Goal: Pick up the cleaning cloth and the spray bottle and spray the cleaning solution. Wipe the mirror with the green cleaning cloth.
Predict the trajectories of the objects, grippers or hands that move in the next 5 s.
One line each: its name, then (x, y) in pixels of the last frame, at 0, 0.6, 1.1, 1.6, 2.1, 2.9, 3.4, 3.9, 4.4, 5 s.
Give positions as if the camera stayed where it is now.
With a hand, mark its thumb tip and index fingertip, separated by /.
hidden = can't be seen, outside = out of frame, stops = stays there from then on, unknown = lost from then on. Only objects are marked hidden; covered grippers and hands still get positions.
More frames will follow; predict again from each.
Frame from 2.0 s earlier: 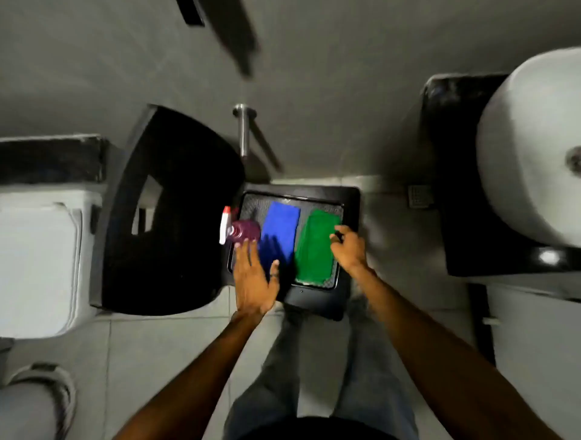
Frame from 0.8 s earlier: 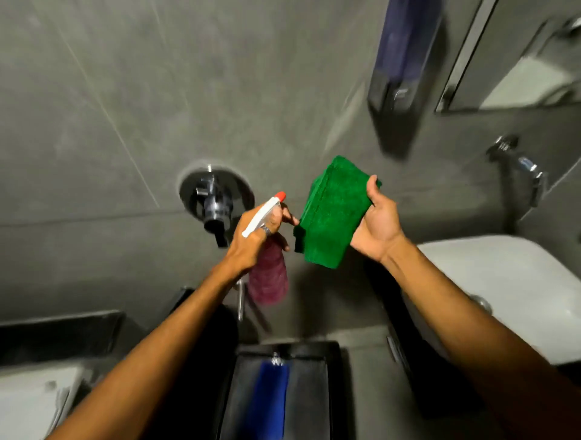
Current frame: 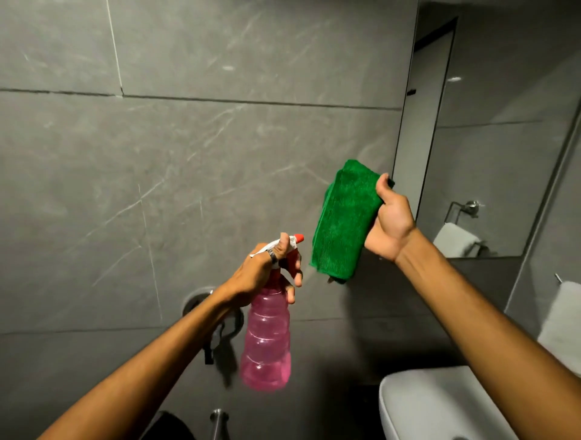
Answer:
pink spray bottle: (269, 328) (283, 320) (241, 408) outside outside hidden hidden hidden hidden hidden
green cleaning cloth: (347, 220) (352, 234) (340, 272) (282, 429) outside (416, 301) (412, 236) (406, 236) (506, 227) (496, 198)
left hand: (290, 232)/(306, 247) (286, 224)/(304, 237) (271, 329)/(283, 332) outside outside (353, 255)/(353, 225) (400, 151)/(400, 120) (398, 148)/(398, 116) (392, 149)/(394, 114) (396, 149)/(394, 113)
right hand: (383, 175)/(342, 184) (386, 190)/(346, 199) (369, 235)/(334, 243) (308, 392)/(278, 400) (297, 439)/(279, 437) (436, 276)/(412, 272) (380, 227)/(411, 222) (375, 241)/(389, 217) (492, 221)/(513, 209) (488, 186)/(509, 177)

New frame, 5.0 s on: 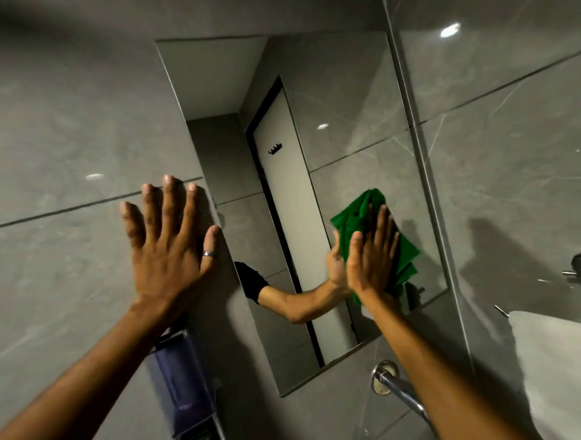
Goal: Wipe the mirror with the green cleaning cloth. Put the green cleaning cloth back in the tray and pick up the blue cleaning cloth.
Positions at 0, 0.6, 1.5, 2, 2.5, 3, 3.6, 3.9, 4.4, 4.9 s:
green cleaning cloth: (377, 245) (253, 233) (372, 129) (218, 104) (312, 68) (369, 92) (163, 280) outside outside outside
left hand: (216, 230)/(188, 184) (185, 169)/(167, 124) (186, 157)/(166, 108) (159, 137)/(138, 92) (170, 142)/(139, 94) (171, 143)/(139, 93) (131, 186)/(111, 170) outside unknown
right hand: (362, 231)/(380, 210) (214, 231)/(219, 196) (356, 98)/(365, 90) (166, 89)/(169, 55) (278, 32)/(289, 17) (341, 54)/(365, 46) (226, 197)/(176, 214) outside outside outside

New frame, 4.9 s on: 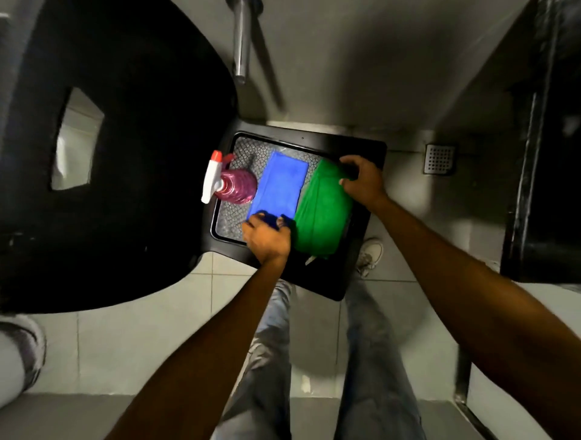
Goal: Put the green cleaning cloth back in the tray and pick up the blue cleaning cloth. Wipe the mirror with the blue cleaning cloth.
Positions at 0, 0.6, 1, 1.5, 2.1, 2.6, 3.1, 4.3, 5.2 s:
green cleaning cloth: (324, 209) (358, 253) stops
blue cleaning cloth: (278, 191) (338, 188) outside hidden hidden hidden hidden hidden hidden
left hand: (281, 222)/(262, 222) (336, 177)/(339, 186) unknown
right hand: (344, 187)/(342, 167) (368, 193)/(343, 196) outside unknown

